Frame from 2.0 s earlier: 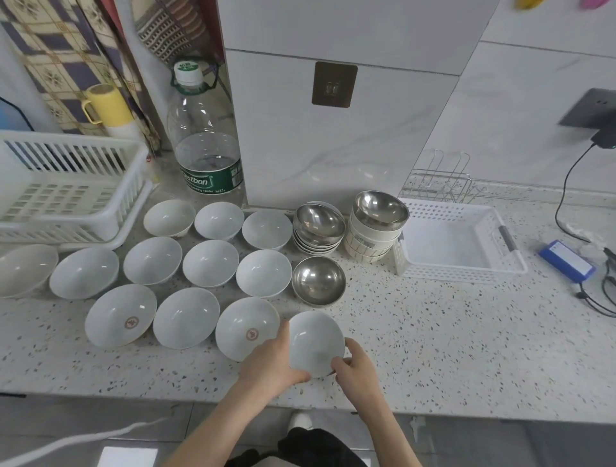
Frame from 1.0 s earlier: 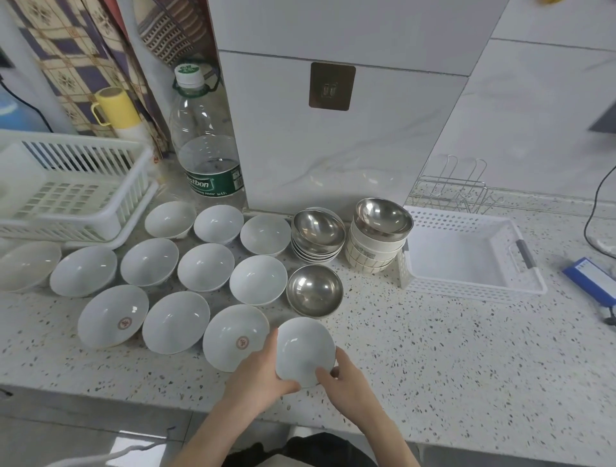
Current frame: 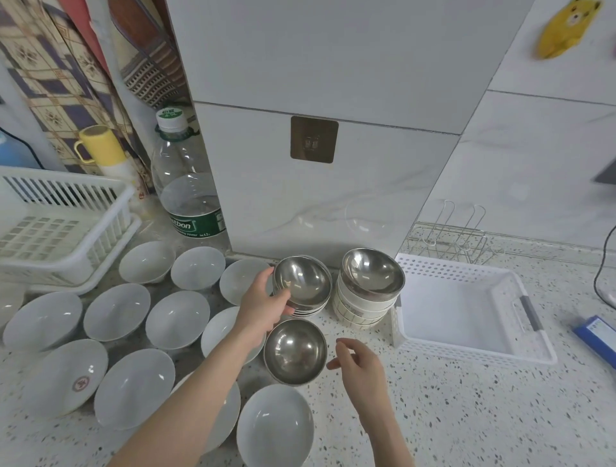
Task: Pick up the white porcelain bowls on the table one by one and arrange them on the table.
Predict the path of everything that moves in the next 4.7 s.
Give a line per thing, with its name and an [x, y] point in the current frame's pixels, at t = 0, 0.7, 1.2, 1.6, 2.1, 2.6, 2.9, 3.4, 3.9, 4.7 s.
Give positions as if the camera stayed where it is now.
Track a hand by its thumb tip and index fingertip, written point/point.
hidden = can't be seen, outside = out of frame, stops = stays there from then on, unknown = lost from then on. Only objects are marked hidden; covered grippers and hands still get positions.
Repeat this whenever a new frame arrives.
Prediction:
stainless steel bowl: [302, 281] [248, 287] [237, 293] [231, 301] [231, 317] [255, 366] [297, 395] [356, 367] [358, 360] [360, 358]
white porcelain bowl: hidden [304, 281] [303, 283] [304, 283] [321, 304] [364, 402] [413, 443] [442, 407] [424, 406] [360, 447]
left hand: [289, 287]/[276, 265] [235, 305]/[243, 300] [226, 317]/[233, 307] [220, 324]/[228, 314] [217, 341]/[225, 332] [236, 391]/[239, 367] [269, 417]/[264, 376] [343, 384]/[329, 349] [342, 374]/[326, 349] [302, 386]/[300, 378]
right hand: [340, 343]/[334, 336] [314, 298]/[314, 314] [321, 302]/[324, 303] [322, 300]/[324, 295] [340, 336]/[336, 307] [380, 450]/[390, 423] outside [463, 444]/[471, 426] [454, 436]/[452, 409] [401, 459]/[384, 426]

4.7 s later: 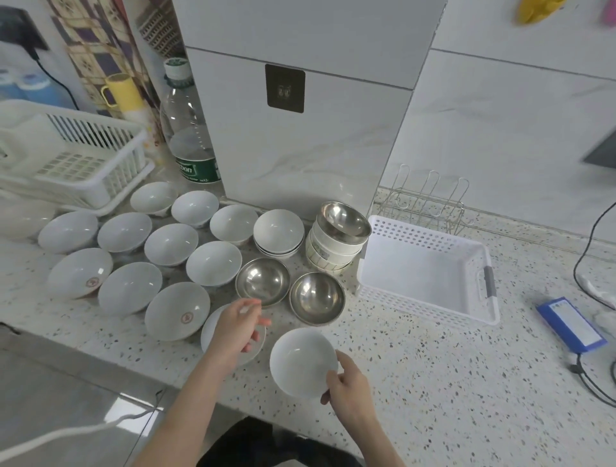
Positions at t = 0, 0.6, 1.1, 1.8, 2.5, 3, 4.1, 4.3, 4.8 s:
white bowl with red logo: [278, 231] [278, 231] [278, 231] [281, 233] [280, 233] [248, 220] [226, 220] [221, 221] [257, 243]
small white porcelain bowl: hidden hidden hidden hidden hidden [279, 230] [276, 229] [272, 232] [310, 263]
left hand: [259, 304]/[260, 299] [254, 280]/[257, 281] [255, 262]/[259, 263] [259, 240]/[260, 216] [257, 233]/[268, 215] [224, 230]/[228, 211] [209, 236]/[212, 218] [205, 240]/[206, 223] [240, 264]/[243, 252]
right hand: [332, 373]/[326, 350] [321, 365]/[319, 344] [337, 335]/[342, 336] [295, 282]/[297, 279] [292, 276]/[290, 277] [281, 246]/[282, 264] [288, 248]/[289, 247] [287, 256]/[289, 244] [323, 300]/[319, 287]

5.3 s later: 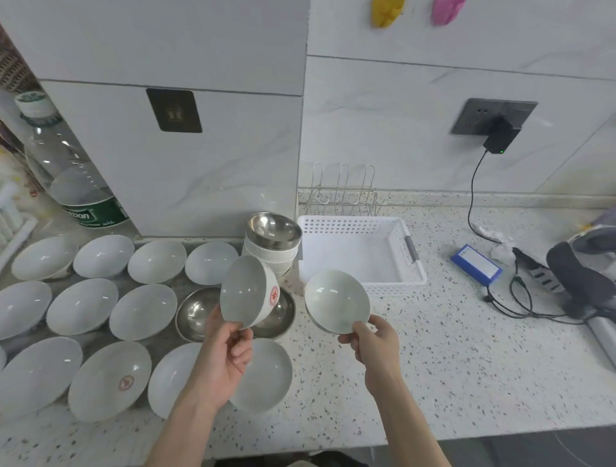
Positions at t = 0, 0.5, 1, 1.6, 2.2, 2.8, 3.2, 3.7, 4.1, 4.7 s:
white bowl with red logo: [249, 292] [262, 301] [251, 312] [262, 321] [326, 363] [333, 382] [324, 381] stops
small white porcelain bowl: [337, 301] [352, 322] [326, 319] stops
left hand: [243, 320]/[239, 310] [259, 329]/[251, 304] [250, 344]/[240, 325] [254, 354]/[245, 329] [304, 387]/[306, 347] [312, 401]/[309, 364] [302, 393]/[298, 355] [300, 386]/[281, 349] [253, 339]/[265, 330] [260, 225]/[243, 231]
right hand: [356, 332]/[355, 316] [375, 336]/[375, 325] [353, 334]/[349, 321] [345, 325]/[344, 319] [371, 343]/[358, 354] [363, 384]/[350, 372] [355, 386]/[342, 371] [348, 375]/[342, 372] [371, 320]/[365, 327] [327, 295]/[317, 298]

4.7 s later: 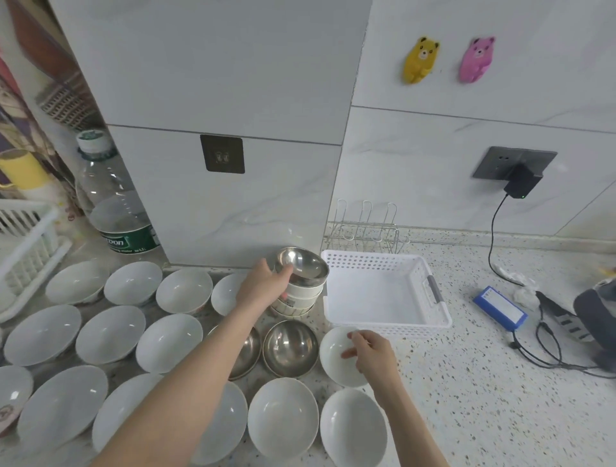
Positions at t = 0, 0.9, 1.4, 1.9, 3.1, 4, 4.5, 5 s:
stainless steel bowl: [301, 266] [250, 257] [218, 272] [235, 282] [361, 348] [411, 384] [427, 430] [425, 431]
ivory porcelain bowl: hidden [293, 272] [291, 270] [332, 265] [419, 365] [407, 355] stops
left hand: [291, 261]/[270, 265] [244, 275]/[248, 273] [209, 294]/[217, 290] [224, 304]/[228, 293] [349, 364]/[339, 343] [384, 403]/[381, 366] [410, 436]/[397, 395] outside/[398, 394]
right hand: [355, 336]/[345, 338] [334, 313]/[330, 313] [315, 292]/[311, 289] [352, 296]/[346, 291] [439, 388]/[429, 356] [445, 381]/[433, 389] [451, 429]/[440, 418] [449, 433]/[434, 414]

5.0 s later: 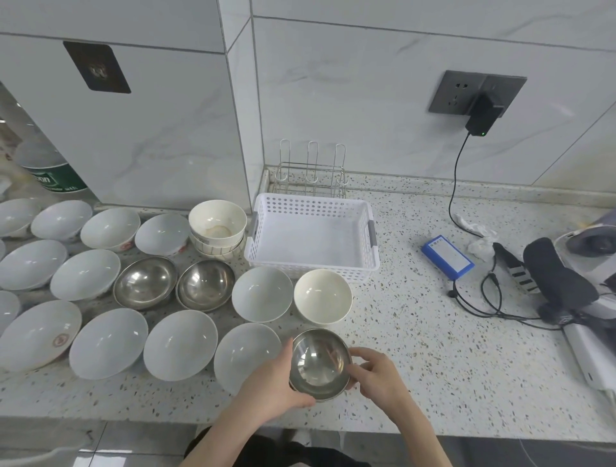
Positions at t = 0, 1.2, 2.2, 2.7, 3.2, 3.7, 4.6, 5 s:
white bowl with printed label: [218, 223] [218, 223] [221, 222] [210, 216] [158, 217] [139, 216] [150, 222] [231, 242]
cream patterned bowl: hidden hidden hidden [209, 237] [209, 237] [203, 227] [213, 207] [346, 250]
left hand: [317, 401]/[301, 330] [204, 243]/[197, 243] [199, 220]/[203, 222] [184, 224]/[188, 223] [134, 229]/[135, 231] [123, 231]/[126, 231] [139, 243]/[135, 243] [222, 267]/[217, 268]
right hand: [346, 368]/[337, 351] [305, 271]/[310, 258] [259, 277]/[264, 266] [259, 274]/[262, 263] [225, 238]/[245, 230] [222, 245]/[244, 225] [253, 241]/[254, 234] [374, 286]/[381, 266]

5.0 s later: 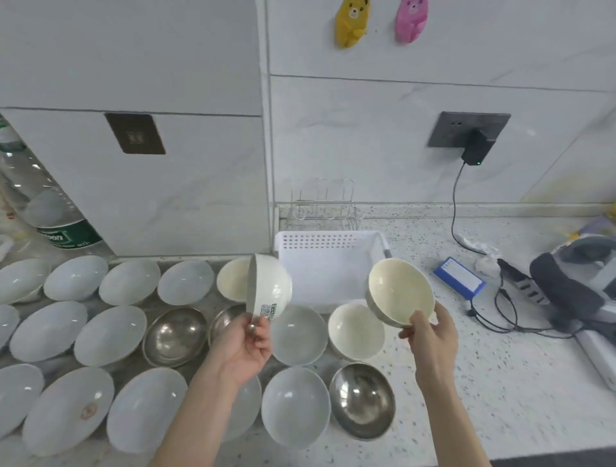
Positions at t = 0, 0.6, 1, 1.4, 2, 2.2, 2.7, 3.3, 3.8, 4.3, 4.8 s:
white bowl with printed label: [269, 288] [341, 317] [339, 323] [347, 322] [431, 350] [444, 362] [462, 387] [442, 399] [433, 395] stops
cream patterned bowl: [399, 292] [423, 332] [412, 329] [409, 329] [405, 323] stops
left hand: [263, 315]/[262, 317] [335, 345]/[338, 347] [335, 350]/[338, 352] [344, 348]/[345, 345] [400, 364]/[400, 338] [414, 370]/[410, 343] [453, 402]/[431, 374] [432, 414]/[408, 361] [424, 412]/[401, 359] [424, 414]/[398, 361] [316, 355]/[315, 357]
right hand: [414, 318]/[416, 298] [442, 353]/[445, 331] [433, 351]/[433, 327] [428, 346]/[433, 324] [471, 340]/[455, 350] [468, 351]/[457, 374] [485, 395]/[482, 398] [464, 414]/[453, 408] [452, 406]/[440, 399] [448, 392]/[444, 400] [421, 338]/[414, 332]

